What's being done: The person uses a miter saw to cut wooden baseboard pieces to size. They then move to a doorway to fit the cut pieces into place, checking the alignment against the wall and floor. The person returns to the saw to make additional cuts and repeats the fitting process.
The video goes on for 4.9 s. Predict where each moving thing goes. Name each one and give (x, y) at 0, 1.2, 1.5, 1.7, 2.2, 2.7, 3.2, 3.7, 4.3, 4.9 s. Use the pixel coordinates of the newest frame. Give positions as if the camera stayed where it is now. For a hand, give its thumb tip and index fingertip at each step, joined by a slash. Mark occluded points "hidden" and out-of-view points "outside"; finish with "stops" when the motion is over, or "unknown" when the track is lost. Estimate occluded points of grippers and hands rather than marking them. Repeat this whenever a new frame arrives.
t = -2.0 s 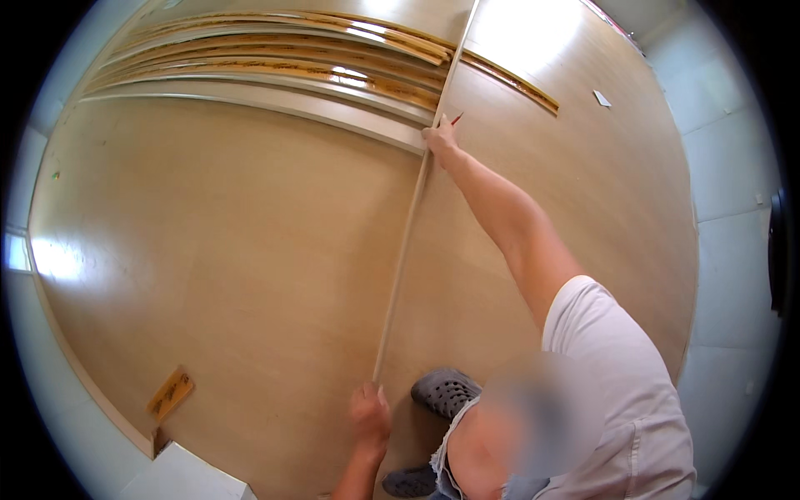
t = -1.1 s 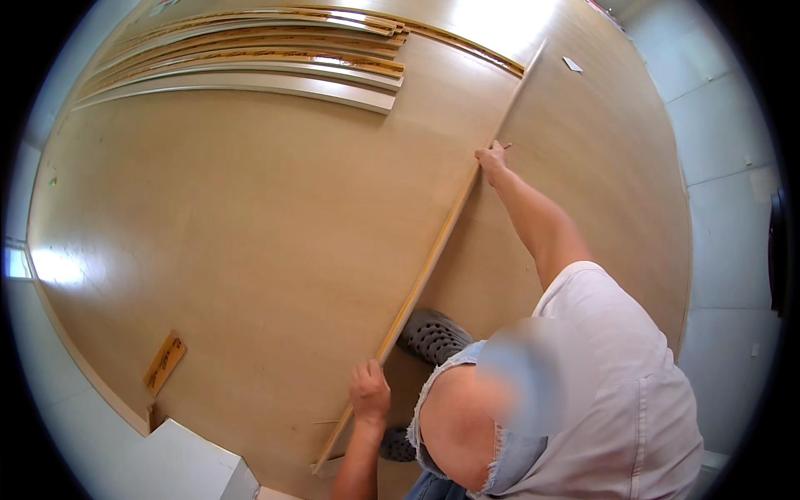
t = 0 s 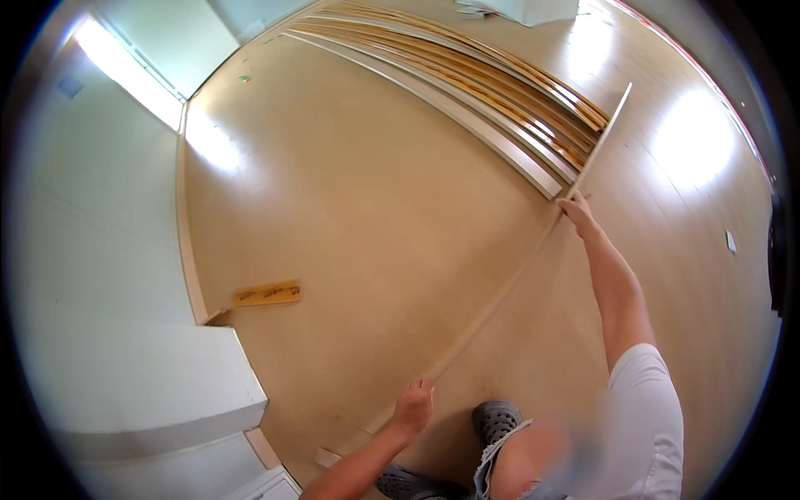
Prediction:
long wooden baseboard: (519, 272) (361, 372) (350, 376) (351, 373) (348, 377) (343, 368) (346, 358) (347, 359) (363, 340) (351, 360)
red pencil: (585, 197) (420, 299) (408, 311) (408, 305) (407, 305) (397, 295) (342, 338) (344, 341) (362, 319) (350, 341)
left hand: (432, 391)/(429, 386) (288, 417)/(272, 422) (278, 410)/(266, 420) (279, 409)/(268, 417) (280, 410)/(269, 423) (274, 407)/(266, 419) (284, 428)/(269, 432) (280, 450)/(272, 452) (287, 448)/(281, 447) (294, 461)/(291, 464)
right hand: (558, 199)/(562, 197) (435, 322)/(437, 312) (422, 335)/(426, 324) (421, 330)/(424, 320) (422, 329)/(422, 321) (410, 318)/(412, 310) (352, 360)/(351, 349) (355, 362)/(353, 352) (376, 341)/(374, 331) (362, 363)/(360, 354)

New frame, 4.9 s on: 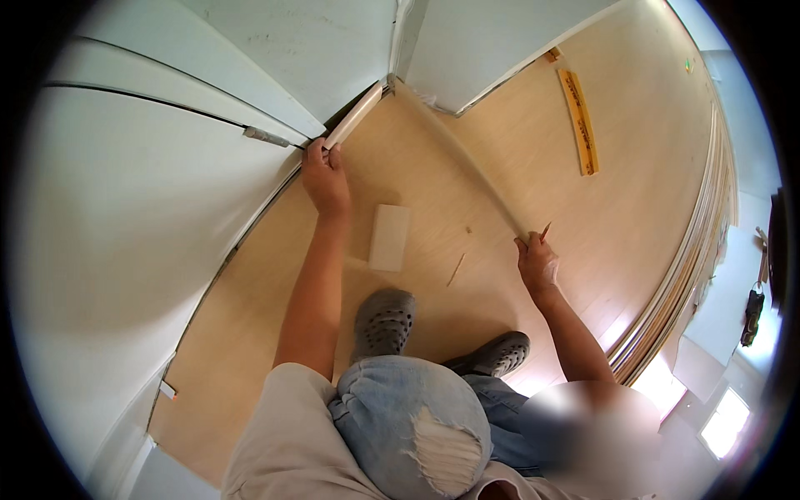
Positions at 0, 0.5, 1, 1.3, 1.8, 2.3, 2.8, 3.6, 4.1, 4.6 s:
long wooden baseboard: (516, 225) (517, 219) (516, 213) (516, 213) (515, 209) (513, 209) (515, 212) (519, 196) (512, 200) (506, 186)
red pencil: (545, 232) (545, 223) (548, 217) (547, 215) (543, 210) (543, 213) (544, 218) (552, 203) (539, 204) (536, 191)
right hand: (517, 240)/(528, 239) (519, 230)/(531, 230) (520, 224)/(533, 226) (519, 223)/(533, 225) (514, 217)/(527, 219) (513, 219)/(527, 220) (514, 222)/(527, 224) (523, 207)/(536, 208) (509, 208)/(524, 209) (506, 195)/(521, 195)

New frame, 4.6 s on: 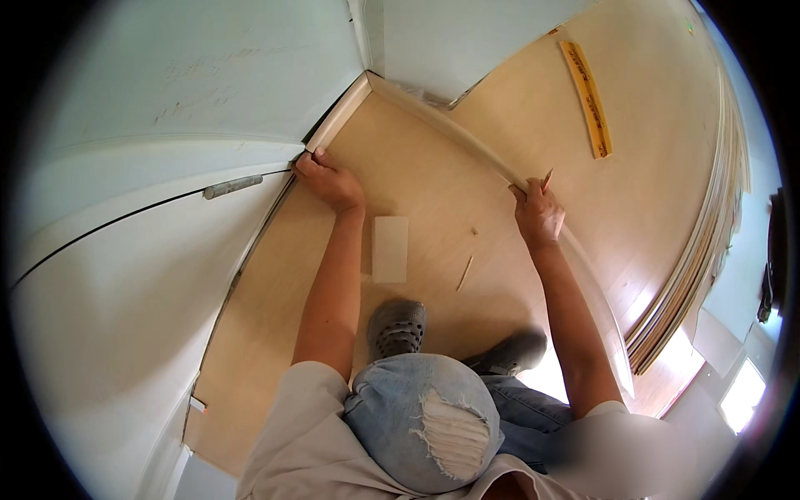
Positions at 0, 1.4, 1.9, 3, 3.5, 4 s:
long wooden baseboard: (512, 177) (503, 172) (536, 218) (510, 191) stops
red pencil: (546, 181) (535, 168) (513, 167) (403, 118) stops
right hand: (514, 187)/(530, 187) (504, 182)/(518, 175) (476, 159)/(478, 145) (393, 103)/(398, 97) stops

